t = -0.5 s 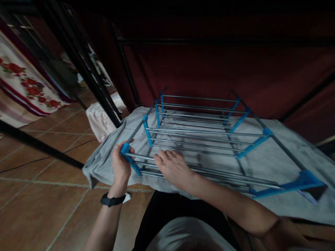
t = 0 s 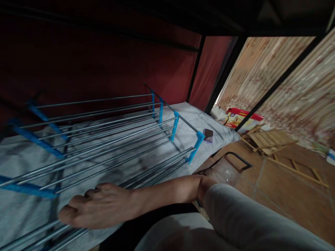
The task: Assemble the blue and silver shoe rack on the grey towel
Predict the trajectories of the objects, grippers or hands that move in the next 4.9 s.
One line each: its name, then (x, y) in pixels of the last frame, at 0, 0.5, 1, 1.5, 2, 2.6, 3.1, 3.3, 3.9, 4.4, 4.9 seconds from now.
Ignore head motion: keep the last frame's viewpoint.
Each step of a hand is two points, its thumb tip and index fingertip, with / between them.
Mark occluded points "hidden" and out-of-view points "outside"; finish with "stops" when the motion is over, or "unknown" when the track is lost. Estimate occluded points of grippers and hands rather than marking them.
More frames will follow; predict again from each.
blue and silver shoe rack: (107, 146) (119, 142) (122, 138) (128, 135) (127, 138) (126, 140) (126, 145) (121, 145) (118, 143) (117, 151) (120, 152)
right hand: (71, 214)/(71, 213) (147, 175)/(139, 165) (207, 137)/(197, 137) (203, 136)/(192, 138) (202, 137)/(193, 141) (202, 138)/(192, 141) (203, 138)/(192, 140) (206, 142)/(196, 139) (189, 163)/(187, 159) stops

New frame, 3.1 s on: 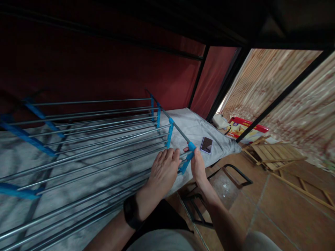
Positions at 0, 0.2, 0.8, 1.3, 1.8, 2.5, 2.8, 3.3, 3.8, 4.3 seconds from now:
left hand: (177, 161)/(179, 154) (168, 193)/(178, 186) (159, 180)/(160, 175) (161, 180)/(167, 175) (164, 183)/(170, 175) (162, 183)/(171, 171) (161, 182)/(170, 171) (160, 181)/(169, 170) (161, 181)/(170, 170) (163, 180)/(171, 171)
right hand: (197, 149)/(186, 149) (201, 153)/(191, 148) (183, 173)/(181, 169) (183, 173)/(182, 168) (183, 173)/(182, 169) (186, 169)/(185, 161) (186, 167)/(185, 160) (186, 167)/(184, 163) (186, 168)/(183, 165) (185, 170)/(183, 162)

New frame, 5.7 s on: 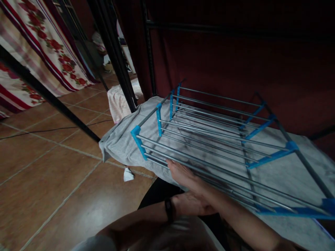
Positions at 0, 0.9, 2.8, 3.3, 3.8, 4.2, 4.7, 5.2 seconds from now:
blue and silver shoe rack: (209, 143) (208, 142) (207, 133) (206, 132) (209, 130) (212, 129) (210, 130) (208, 130)
left hand: (213, 211)/(220, 207) (137, 146)/(144, 151) unknown
right hand: (172, 166)/(166, 164) (168, 165)/(167, 163) (184, 171)/(181, 170) (195, 175)/(195, 175) (207, 180)/(204, 178) (228, 196)/(225, 185) (273, 210)/(278, 200) (271, 211)/(273, 199)

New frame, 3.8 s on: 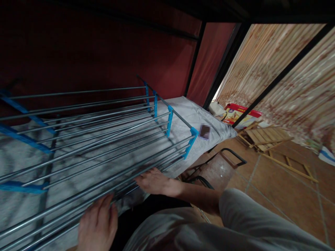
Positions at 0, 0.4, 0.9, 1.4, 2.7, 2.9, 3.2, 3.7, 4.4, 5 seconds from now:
blue and silver shoe rack: (107, 138) (110, 136) (109, 137) (108, 138) (121, 147) (120, 146) (120, 147) (118, 150) (122, 149) (124, 147)
left hand: (119, 205)/(123, 190) (139, 182)/(140, 175) (139, 182)/(142, 175) (138, 183)/(142, 175) (140, 188)/(144, 180) (139, 188)/(144, 179) (140, 188)/(144, 179) outside/(62, 244) outside outside
right hand: (140, 183)/(138, 183) (160, 178)/(153, 173) (186, 155)/(185, 147) (186, 157)/(184, 148) (186, 160)/(186, 153) (186, 160)/(186, 154) (186, 160)/(186, 155) (181, 181)/(178, 177) (106, 208)/(92, 209) (106, 208)/(93, 209)

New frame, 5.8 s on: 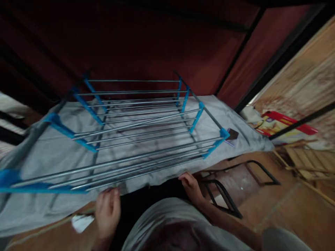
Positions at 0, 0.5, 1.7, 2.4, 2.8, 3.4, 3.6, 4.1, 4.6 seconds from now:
left hand: (117, 193)/(119, 189) (166, 170)/(169, 164) (127, 206)/(139, 197) (6, 132)/(23, 134) (43, 116)/(58, 122) (56, 121)/(61, 122) (55, 120)/(61, 120) (52, 119)/(60, 120) (52, 118)/(61, 120)
right hand: (184, 179)/(180, 181) (206, 163)/(206, 154) unknown

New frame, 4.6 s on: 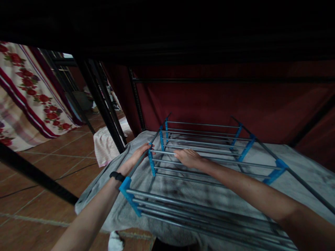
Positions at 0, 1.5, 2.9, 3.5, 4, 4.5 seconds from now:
right hand: (176, 156)/(176, 157) (174, 158)/(175, 155) (191, 157)/(193, 157) (187, 158)/(189, 158) stops

